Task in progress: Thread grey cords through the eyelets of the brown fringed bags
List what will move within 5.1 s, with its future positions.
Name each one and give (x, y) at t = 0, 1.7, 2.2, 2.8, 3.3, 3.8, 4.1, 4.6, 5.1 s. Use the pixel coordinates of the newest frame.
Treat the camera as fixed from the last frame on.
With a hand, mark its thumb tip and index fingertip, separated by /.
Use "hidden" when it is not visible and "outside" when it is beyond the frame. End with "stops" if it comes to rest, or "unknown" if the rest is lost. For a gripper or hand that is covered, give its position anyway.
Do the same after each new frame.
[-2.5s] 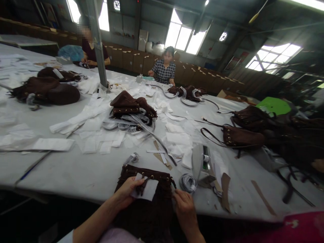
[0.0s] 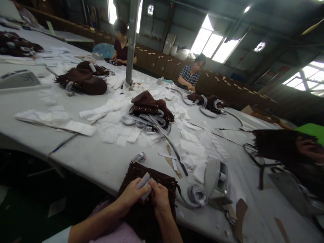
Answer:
white wrapping paper: (144, 184) hidden hidden (147, 189) (149, 190) (147, 189) (149, 188) (148, 193) (147, 190)
piece of clear tape: hidden hidden hidden hidden hidden (224, 218) (172, 194) (151, 188) hidden

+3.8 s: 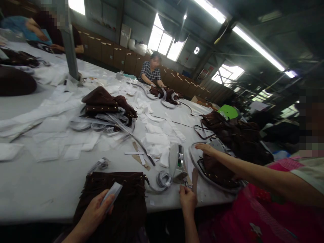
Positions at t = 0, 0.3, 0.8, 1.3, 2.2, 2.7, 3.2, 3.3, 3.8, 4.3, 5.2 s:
piece of clear tape: (184, 186) (139, 186) (117, 191) hidden hidden hidden hidden hidden hidden hidden hidden
piece of clear tape: hidden hidden hidden hidden hidden hidden hidden (185, 162) (182, 187) (115, 196) hidden
left hand: (116, 192)/(113, 203) (117, 192)/(114, 201) (118, 197)/(120, 199) (111, 191)/(113, 199) (111, 195)/(113, 199) (111, 198)/(109, 208) (112, 198)/(110, 208) (112, 199)/(110, 208) (112, 198)/(109, 207) (114, 197)/(110, 202) (112, 195)/(109, 202)
right hand: (182, 180)/(181, 188) (137, 187)/(137, 194) (119, 183)/(126, 199) (117, 190)/(118, 198) (113, 189)/(116, 181) (160, 172)/(163, 165) unknown

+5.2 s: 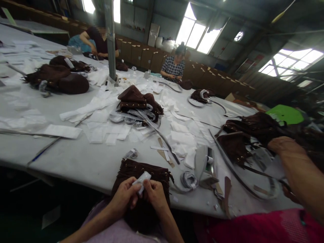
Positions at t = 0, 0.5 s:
right hand: (145, 179)/(144, 192) (150, 179)/(148, 183)

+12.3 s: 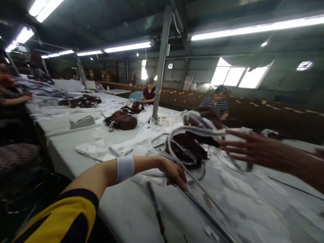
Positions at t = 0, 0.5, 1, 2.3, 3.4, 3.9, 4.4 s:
left hand: (187, 193)/(179, 188) (140, 132)/(138, 131) (153, 144)/(148, 144) (170, 228)/(150, 237) (148, 238)/(160, 236) outside outside

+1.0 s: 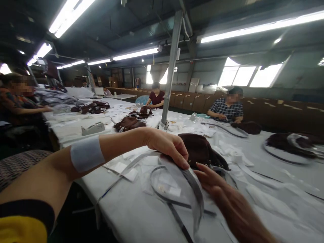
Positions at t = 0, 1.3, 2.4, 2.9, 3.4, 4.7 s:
left hand: (186, 168)/(177, 166) outside outside outside outside outside
right hand: (199, 186)/(190, 181) outside outside outside outside outside

